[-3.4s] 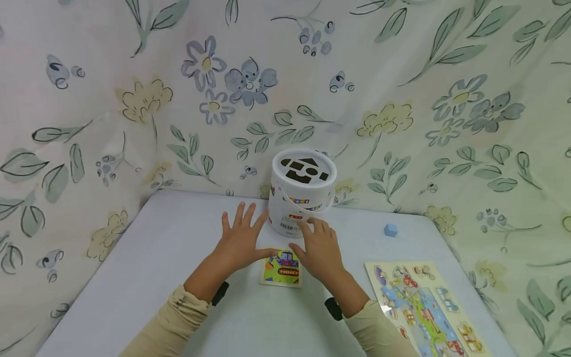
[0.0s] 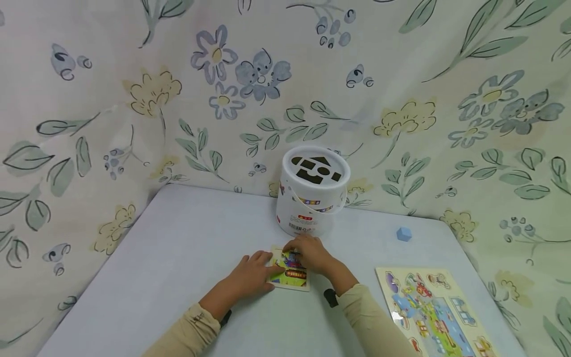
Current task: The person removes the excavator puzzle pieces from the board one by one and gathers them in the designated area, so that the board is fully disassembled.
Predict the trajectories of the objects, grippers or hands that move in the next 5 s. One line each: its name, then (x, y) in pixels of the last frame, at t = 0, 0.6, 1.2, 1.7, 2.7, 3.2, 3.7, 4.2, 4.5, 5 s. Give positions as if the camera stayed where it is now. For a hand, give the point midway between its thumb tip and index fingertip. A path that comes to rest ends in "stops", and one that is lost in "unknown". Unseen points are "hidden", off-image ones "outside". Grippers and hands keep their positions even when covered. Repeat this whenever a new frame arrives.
puzzle piece with excavator cab window: (291, 255) (292, 252) (324, 252) (331, 261) hidden hidden (332, 261) stops
green and purple corner puzzle piece: (303, 258) (303, 258) (303, 258) (303, 258) (301, 259) (303, 257) (345, 257) (347, 261) stops
right hand: (288, 256) (290, 256) (321, 250) (331, 258) (297, 262) (296, 264) (338, 260) (341, 264) (300, 260) (282, 266)

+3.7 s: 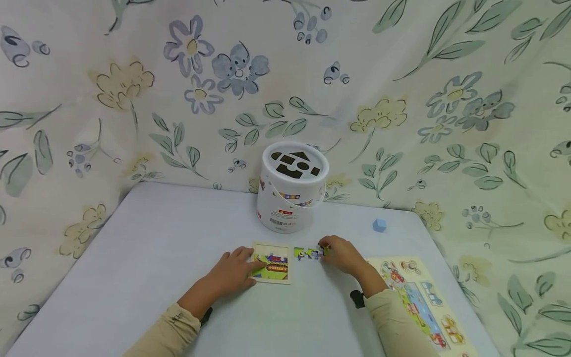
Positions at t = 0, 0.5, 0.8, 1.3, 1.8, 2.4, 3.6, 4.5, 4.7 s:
yellow-green edge puzzle piece: (260, 259) (260, 259) (260, 259) (260, 259) (266, 258) (300, 264) hidden (301, 265) (301, 265)
purple and red center puzzle piece: (272, 261) (272, 261) (272, 261) (272, 261) (272, 261) (272, 261) (274, 259) (317, 265) (317, 267)
right hand: (319, 253) (321, 257) (282, 255) (264, 261) (264, 258) (304, 263) (272, 261) (318, 261) (317, 262)

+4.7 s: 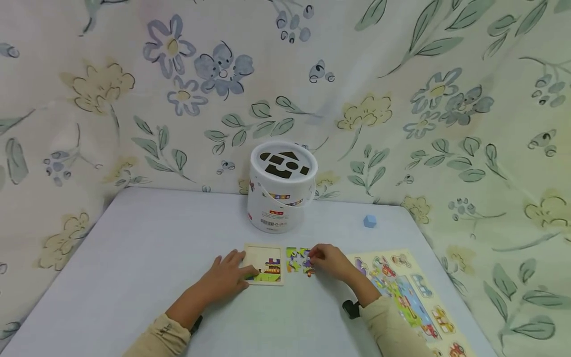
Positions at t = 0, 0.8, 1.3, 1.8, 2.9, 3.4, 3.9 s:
purple and red edge puzzle piece: (274, 264) (274, 264) (278, 260) (323, 266) stops
right hand: (309, 261) (274, 267) (279, 262) (324, 262) (259, 267) (253, 273) (253, 271)

